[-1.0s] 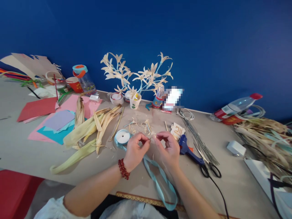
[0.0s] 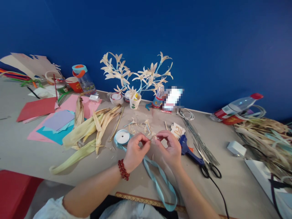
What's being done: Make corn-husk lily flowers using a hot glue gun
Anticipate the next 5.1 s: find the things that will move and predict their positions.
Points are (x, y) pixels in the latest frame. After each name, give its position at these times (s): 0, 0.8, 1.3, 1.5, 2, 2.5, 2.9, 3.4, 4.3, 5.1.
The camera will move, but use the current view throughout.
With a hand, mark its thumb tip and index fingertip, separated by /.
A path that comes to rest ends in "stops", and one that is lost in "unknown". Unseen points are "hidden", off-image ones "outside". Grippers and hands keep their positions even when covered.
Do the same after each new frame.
blue hot glue gun: (187, 150) (187, 150) (187, 150) (187, 150) (187, 150) (187, 150) (187, 150) (187, 150) (189, 148) (218, 142)
partly made corn-husk flower: (152, 139) (153, 140) (154, 138) (153, 138) (156, 141) (149, 136) (144, 132) (140, 129) (146, 134) (148, 134)
left hand: (148, 141)/(148, 145) (149, 142)/(149, 145) (152, 140)/(150, 142) (153, 142)/(151, 142) (154, 144)/(154, 146) (151, 140)/(148, 141) (145, 135)/(143, 134) (142, 131)/(140, 130) (147, 136)/(145, 135) (149, 137)/(147, 137)
right hand: (156, 138)/(157, 137) (156, 139)/(157, 137) (156, 142)/(159, 140) (154, 143)/(158, 141) (158, 144)/(159, 146) (165, 143)/(165, 141) (180, 132)/(178, 139) (170, 142)/(168, 141) (193, 153)/(188, 145) (209, 145)/(201, 144)

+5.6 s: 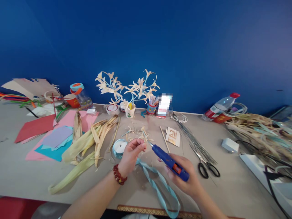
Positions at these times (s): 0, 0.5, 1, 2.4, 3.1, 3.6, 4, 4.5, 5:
blue hot glue gun: (169, 162) (170, 161) (168, 161) (167, 163) (168, 163) (182, 148) (181, 151) (178, 150) (178, 150)
partly made corn-husk flower: (144, 141) (145, 141) (144, 141) (144, 142) (144, 141) (139, 138) (133, 133) (137, 136) (140, 137)
small corn-husk petal: hidden hidden hidden hidden hidden hidden hidden (145, 139) (154, 160)
left hand: (145, 144)/(144, 145) (146, 146)/(145, 146) (147, 146)/(145, 146) (146, 146)/(145, 146) (145, 145)/(144, 146) (139, 140)/(138, 141) (134, 135)/(133, 136) (138, 138)/(136, 139) (141, 140)/(139, 141)
right hand: (167, 168)/(164, 162) (165, 167)/(166, 166) (166, 166)/(166, 166) (165, 168)/(166, 170) (167, 169)/(165, 169) (183, 153)/(184, 151) (185, 155)/(184, 148) (149, 143)/(145, 143) (159, 158)/(159, 154)

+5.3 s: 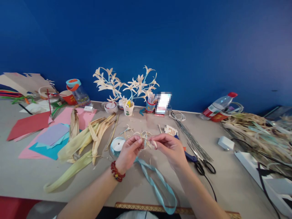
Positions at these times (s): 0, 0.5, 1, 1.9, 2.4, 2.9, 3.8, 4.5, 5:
partly made corn-husk flower: (143, 137) (142, 137) (142, 137) (142, 137) (143, 139) (143, 139) (143, 139) (144, 141) (146, 144)
small corn-husk petal: (153, 143) (147, 139) (146, 139) (146, 139) (148, 141) (148, 142) (148, 142) (148, 144) (151, 148)
left hand: (142, 141)/(140, 142) (144, 142)/(142, 144) (144, 142)/(142, 144) (143, 142)/(142, 144) (144, 144)/(142, 144) (144, 145)/(143, 145) (145, 145)/(143, 145) (144, 146)/(143, 144) (143, 147)/(144, 148)
right hand: (154, 142)/(153, 142) (147, 136)/(145, 137) (147, 136)/(146, 136) (150, 137)/(149, 135) (148, 142)/(148, 143) (148, 143)/(148, 144) (148, 143)/(148, 145) (150, 146)/(151, 146) (152, 146)/(152, 146)

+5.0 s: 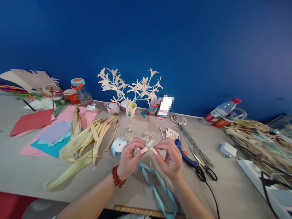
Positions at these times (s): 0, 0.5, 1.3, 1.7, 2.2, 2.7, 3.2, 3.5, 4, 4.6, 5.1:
left hand: (145, 149)/(146, 150) (145, 149)/(145, 149) (148, 152)/(149, 152) stops
right hand: (154, 149)/(154, 149) (153, 153)/(152, 151) (154, 155)/(153, 154) (154, 155)/(153, 154) (154, 154)/(153, 155) (155, 154)/(154, 155) (154, 154)/(153, 155) (155, 154)/(154, 154) (154, 154)/(154, 154) (154, 154)/(154, 152) (152, 153)/(154, 151)

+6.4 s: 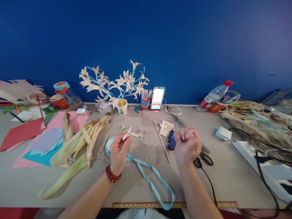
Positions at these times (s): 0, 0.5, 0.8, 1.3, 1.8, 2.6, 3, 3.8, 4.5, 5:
blue hot glue gun: (172, 141) (172, 141) (172, 141) (172, 141) (172, 141) (172, 141) (172, 141) (172, 141) (176, 145) (187, 131)
partly made corn-husk flower: (129, 134) (127, 132) (128, 133) (131, 135) (130, 135) (137, 142) (139, 141) (129, 133) stops
small corn-husk petal: (134, 135) (132, 132) (133, 133) (136, 136) (136, 136) (142, 144) hidden hidden hidden hidden
left hand: (130, 139)/(128, 138) (128, 137)/(126, 136) (128, 138)/(127, 137) (132, 140)/(131, 140) (132, 140)/(131, 139) (137, 146)/(136, 146) (139, 147)/(139, 145) (130, 139)/(129, 139) stops
right hand: (187, 131)/(188, 141) (159, 134)/(155, 134) (158, 134)/(160, 139) (157, 155)/(159, 160) (157, 150)/(155, 154) (138, 151)/(137, 149) (139, 150)/(138, 154) (145, 160)/(142, 162) (182, 149)/(176, 140) (188, 133)/(181, 134)

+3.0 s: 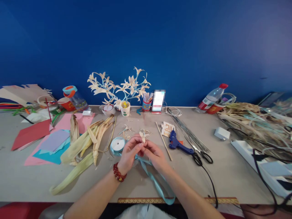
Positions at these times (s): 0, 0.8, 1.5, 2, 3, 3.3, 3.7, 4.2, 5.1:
blue hot glue gun: (176, 143) (176, 143) (176, 143) (185, 130) (158, 156) stops
partly made corn-husk flower: (143, 139) (133, 132) (134, 131) (135, 132) (137, 135) stops
left hand: (142, 144)/(143, 143) (135, 137)/(133, 138) (134, 137)/(133, 136) (136, 138)/(135, 137) (139, 140)/(138, 141) stops
right hand: (143, 147)/(142, 151) (149, 158)/(145, 160) (182, 148)/(177, 139) (187, 133)/(182, 134) (157, 161)/(157, 159) (157, 160)/(159, 161) stops

